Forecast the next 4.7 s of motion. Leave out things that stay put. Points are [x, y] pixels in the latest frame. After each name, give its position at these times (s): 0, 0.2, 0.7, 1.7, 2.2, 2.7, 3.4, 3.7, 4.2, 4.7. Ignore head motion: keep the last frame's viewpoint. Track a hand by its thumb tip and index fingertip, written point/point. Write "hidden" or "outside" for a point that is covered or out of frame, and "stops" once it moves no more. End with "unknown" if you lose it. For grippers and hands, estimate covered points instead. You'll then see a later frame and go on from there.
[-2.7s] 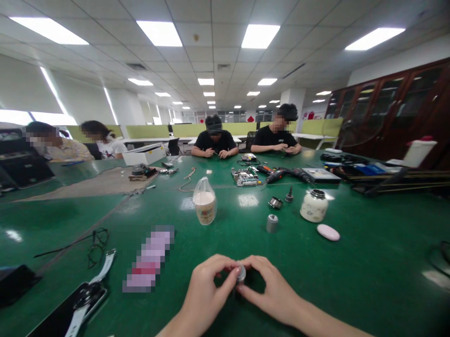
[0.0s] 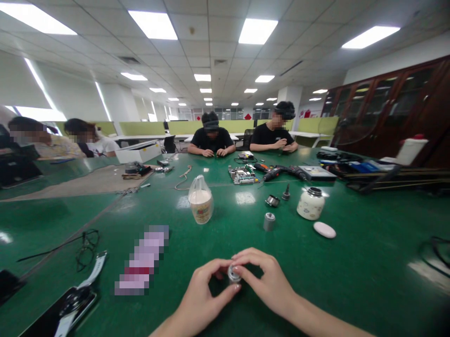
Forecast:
left hand: [238, 284]/[239, 267] [236, 285]/[238, 265] [234, 270]/[236, 263] [208, 250]/[207, 247] [233, 264]/[231, 264] [232, 270]/[235, 256] [238, 287]/[232, 246] [238, 287]/[237, 255] [238, 288]/[238, 263] [238, 287]/[239, 265]
right hand: [235, 267]/[231, 269] [237, 275]/[235, 271] [235, 287]/[232, 269] [234, 288]/[233, 273] [235, 287]/[234, 275] [237, 287]/[235, 277] [244, 246]/[241, 246] [250, 248]/[249, 246] [237, 267]/[233, 265] [234, 271]/[234, 270]

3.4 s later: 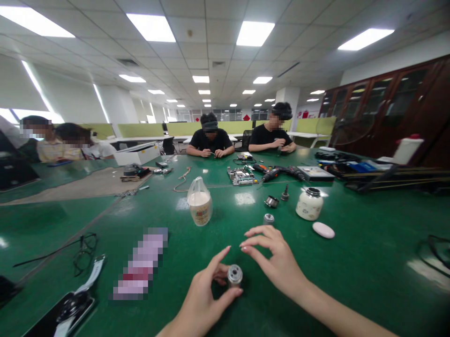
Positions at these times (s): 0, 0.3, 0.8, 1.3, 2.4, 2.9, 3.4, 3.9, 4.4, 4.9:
left hand: [237, 290]/[232, 248] [237, 290]/[237, 257] [238, 290]/[238, 265] [238, 289]/[238, 267] [230, 258]/[232, 254] [210, 252]/[211, 248] [236, 271]/[244, 266] [237, 291]/[238, 264] [237, 291]/[237, 263] [239, 291]/[239, 267]
right hand: [244, 248]/[240, 248] [249, 250]/[248, 248] [236, 269]/[232, 267] [234, 273]/[233, 273] [235, 290]/[237, 277] [235, 291]/[237, 276] [236, 289]/[238, 278] [233, 275]/[229, 273] [253, 252]/[249, 242] [234, 271]/[230, 268]

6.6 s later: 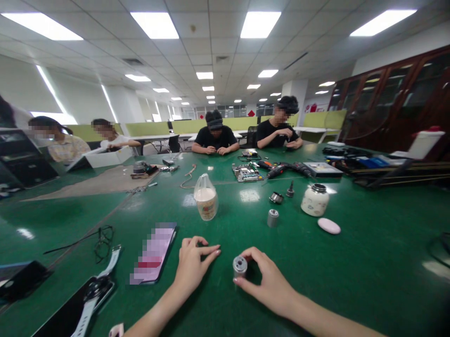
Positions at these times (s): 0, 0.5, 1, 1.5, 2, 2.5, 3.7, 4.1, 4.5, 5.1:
left hand: [217, 250]/[220, 245] [239, 259]/[244, 253] [241, 275]/[244, 251] [244, 279]/[242, 263] [244, 278]/[243, 262] [244, 278]/[243, 262] [226, 248]/[228, 244] [217, 252]/[219, 248] [231, 251]/[234, 246] [239, 264]/[245, 261]
right hand: [239, 280]/[240, 264] [239, 279]/[239, 263] [249, 275]/[242, 253] [248, 243]/[244, 243] [255, 246]/[252, 241] [239, 263]/[235, 260] [244, 282]/[239, 263] stops

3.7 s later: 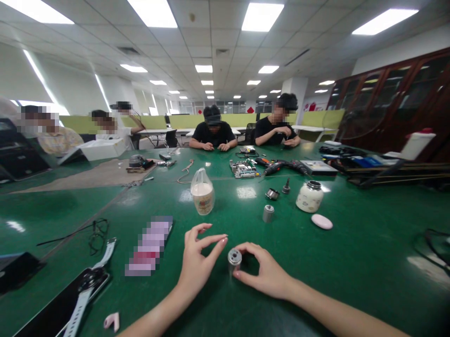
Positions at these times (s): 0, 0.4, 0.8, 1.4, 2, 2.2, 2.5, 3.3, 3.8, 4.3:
left hand: [222, 242]/[224, 238] [213, 245]/[214, 242] [227, 244]/[229, 240] [234, 257]/[240, 254] [238, 268]/[238, 251] [239, 270]/[238, 251] [239, 270]/[238, 250] [239, 271]/[238, 252] [235, 269]/[234, 244] [234, 251]/[237, 248]
right hand: [238, 274]/[234, 256] [238, 274]/[233, 257] [237, 274]/[233, 256] [239, 276]/[233, 254] [235, 255]/[232, 252] [241, 241]/[237, 238] [249, 243]/[245, 240] [236, 255]/[231, 253] [246, 257]/[241, 256] [240, 274]/[233, 256]

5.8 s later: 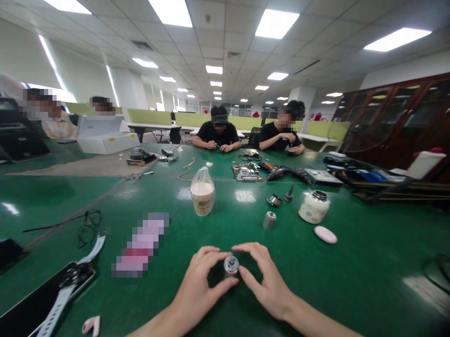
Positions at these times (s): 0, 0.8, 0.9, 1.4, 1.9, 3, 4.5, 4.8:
left hand: [235, 280]/[234, 255] [234, 279]/[232, 261] [234, 279]/[232, 261] [234, 280]/[233, 260] [233, 280]/[232, 260] [210, 246]/[210, 244] [237, 281]/[235, 258] [236, 282]/[235, 258]
right hand: [242, 270]/[234, 251] [246, 250]/[243, 245] [245, 251]/[243, 243] [233, 262]/[228, 259] [237, 256]/[234, 263] [245, 253]/[245, 271] [248, 243]/[246, 241] [240, 252]/[235, 248]

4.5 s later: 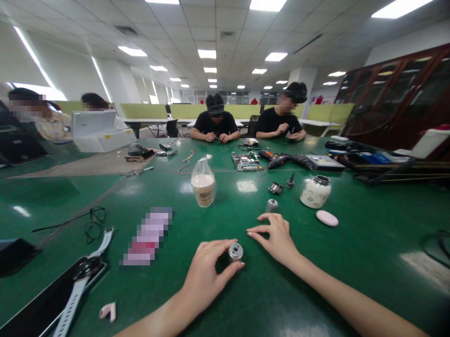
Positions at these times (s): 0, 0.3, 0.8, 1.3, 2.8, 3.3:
left hand: [241, 265]/[239, 244] [241, 266]/[239, 245] [240, 265]/[239, 245] [233, 256]/[237, 246] [237, 251]/[241, 246] [236, 250]/[240, 245]
right hand: [250, 230]/[249, 228] [243, 239]/[238, 235] [238, 249]/[233, 244] [238, 266]/[233, 242] [236, 266]/[231, 249] [237, 266]/[231, 250]

